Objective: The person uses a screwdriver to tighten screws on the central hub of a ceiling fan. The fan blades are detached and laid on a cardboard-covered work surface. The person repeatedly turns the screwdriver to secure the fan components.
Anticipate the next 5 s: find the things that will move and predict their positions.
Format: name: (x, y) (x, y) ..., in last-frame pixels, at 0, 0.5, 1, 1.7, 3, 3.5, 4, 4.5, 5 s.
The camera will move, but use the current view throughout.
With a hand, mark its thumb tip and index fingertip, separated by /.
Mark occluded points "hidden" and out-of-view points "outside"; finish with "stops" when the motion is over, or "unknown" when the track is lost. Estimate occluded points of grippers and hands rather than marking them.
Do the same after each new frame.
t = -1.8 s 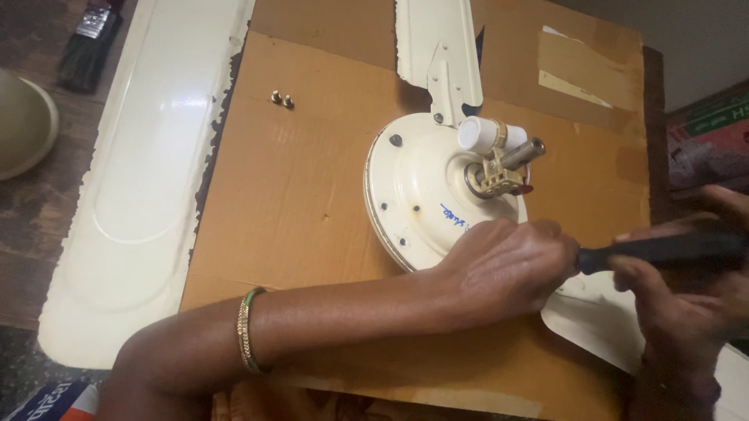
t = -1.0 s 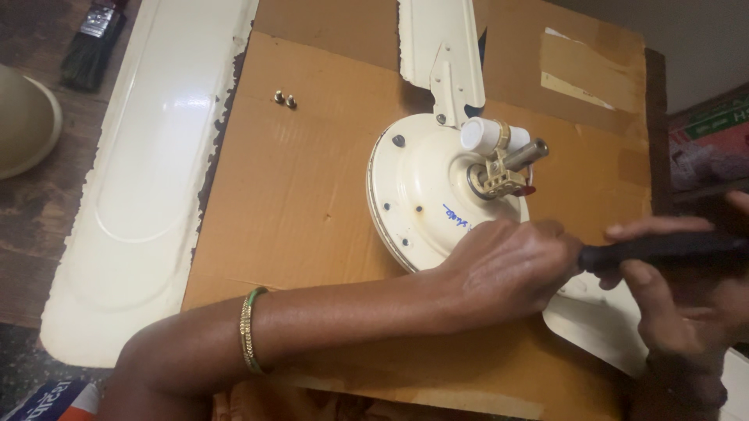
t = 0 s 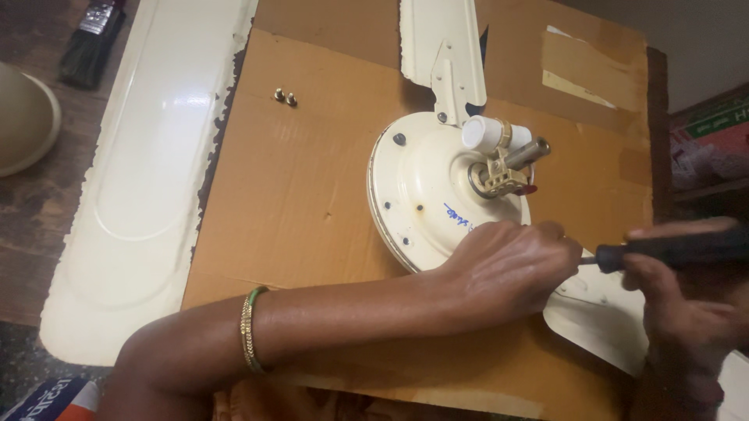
right hand: (632, 244)/(645, 239) (627, 247)/(713, 182) (613, 246)/(710, 175) (638, 250)/(713, 187) (643, 241)/(645, 243) (642, 246)/(689, 201) (630, 256)/(699, 200) (629, 258)/(713, 187) (632, 258)/(719, 182)

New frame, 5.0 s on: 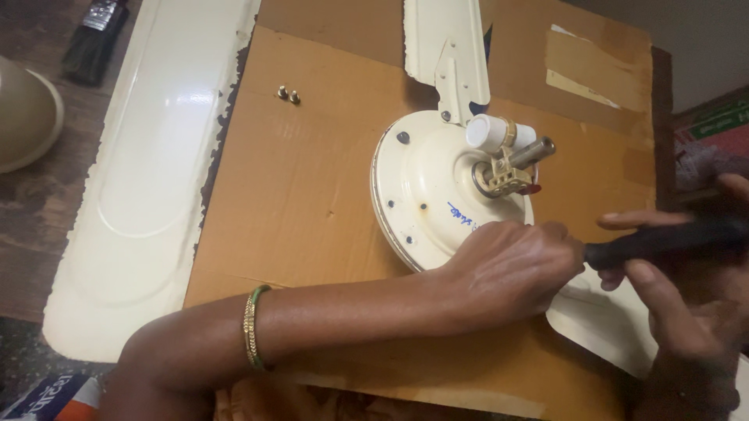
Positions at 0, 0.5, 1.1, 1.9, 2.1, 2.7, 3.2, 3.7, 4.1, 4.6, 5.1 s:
right hand: (632, 257)/(719, 181) (624, 251)/(711, 175) (619, 245)/(707, 175) (606, 253)/(696, 179) (622, 260)/(705, 180) (612, 248)/(699, 176) (607, 247)/(693, 178) (607, 245)/(684, 187) (619, 247)/(697, 179) (629, 246)/(696, 192) (629, 251)/(702, 192)

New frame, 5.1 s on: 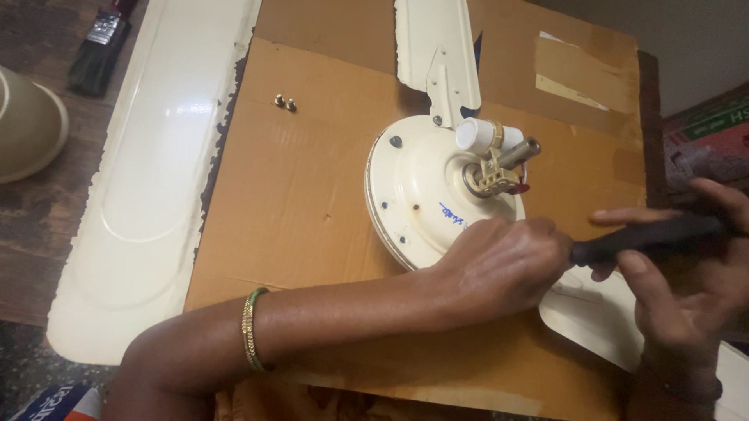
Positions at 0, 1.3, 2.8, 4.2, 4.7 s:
right hand: (622, 250)/(692, 191) (602, 246)/(684, 176) (617, 244)/(631, 236) (597, 253)/(691, 182) (599, 257)/(683, 187)

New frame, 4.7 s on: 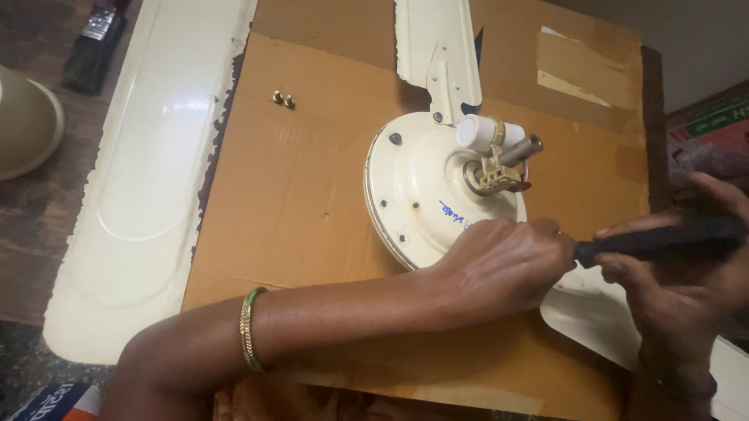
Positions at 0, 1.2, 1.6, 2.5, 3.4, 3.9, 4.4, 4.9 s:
left hand: (539, 264)/(545, 260) (541, 263)/(549, 260) (539, 268)/(545, 263) (543, 268)/(544, 264) (544, 264)/(568, 265) (547, 267)/(565, 269) (543, 263)/(543, 262) (541, 268)/(549, 263)
right hand: (602, 255)/(689, 185) (614, 258)/(702, 191) (599, 253)/(697, 185) (603, 254)/(697, 183) (618, 257)/(693, 185) (633, 268)/(707, 197) (633, 260)/(706, 194) (626, 251)/(709, 182)

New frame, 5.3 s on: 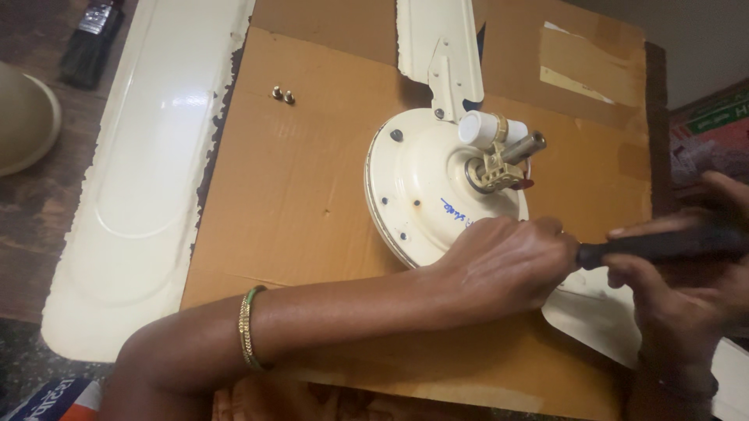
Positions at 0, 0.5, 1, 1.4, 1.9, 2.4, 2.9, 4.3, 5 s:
right hand: (615, 251)/(703, 183) (604, 255)/(699, 183) (612, 253)/(700, 184) (622, 259)/(702, 187) (625, 255)/(710, 191) (619, 264)/(703, 193) (607, 256)/(693, 194) (618, 257)/(683, 193) (611, 254)/(695, 191)

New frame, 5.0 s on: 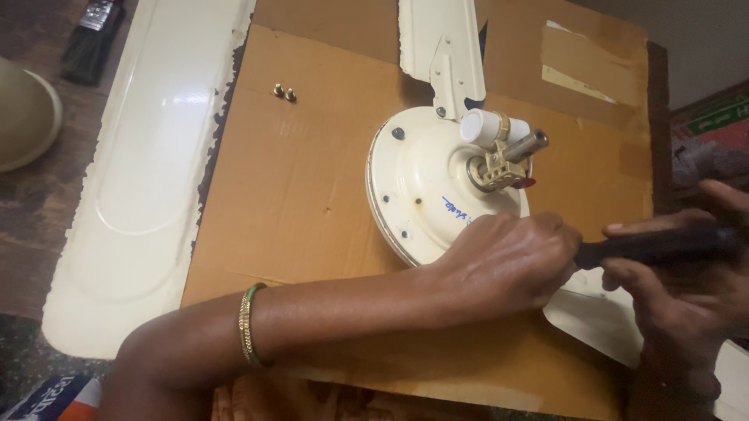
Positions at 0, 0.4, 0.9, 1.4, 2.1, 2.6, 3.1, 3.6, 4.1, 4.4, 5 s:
black-handled screwdriver: (654, 248) (656, 246) (651, 240) (554, 223) (523, 233) (546, 238) (573, 241) (585, 242) (588, 232) (600, 232) (606, 235)
left hand: (553, 261)/(549, 253) (551, 259)/(548, 251) (560, 257)/(545, 258) (507, 269)/(500, 261) (472, 267)/(470, 263) (491, 262)/(488, 262) (516, 261)/(513, 257) (530, 282)/(505, 277) (521, 264)/(508, 267) (529, 269)/(513, 269) (531, 268)/(512, 266)
right hand: (613, 254)/(698, 191) (625, 258)/(708, 204) (610, 251)/(690, 180) (534, 241)/(570, 170) (499, 252)/(537, 187) (519, 256)/(569, 190) (544, 251)/(602, 194) (567, 249)/(614, 192) (594, 254)/(645, 179) (579, 245)/(654, 174) (597, 256)/(664, 179)

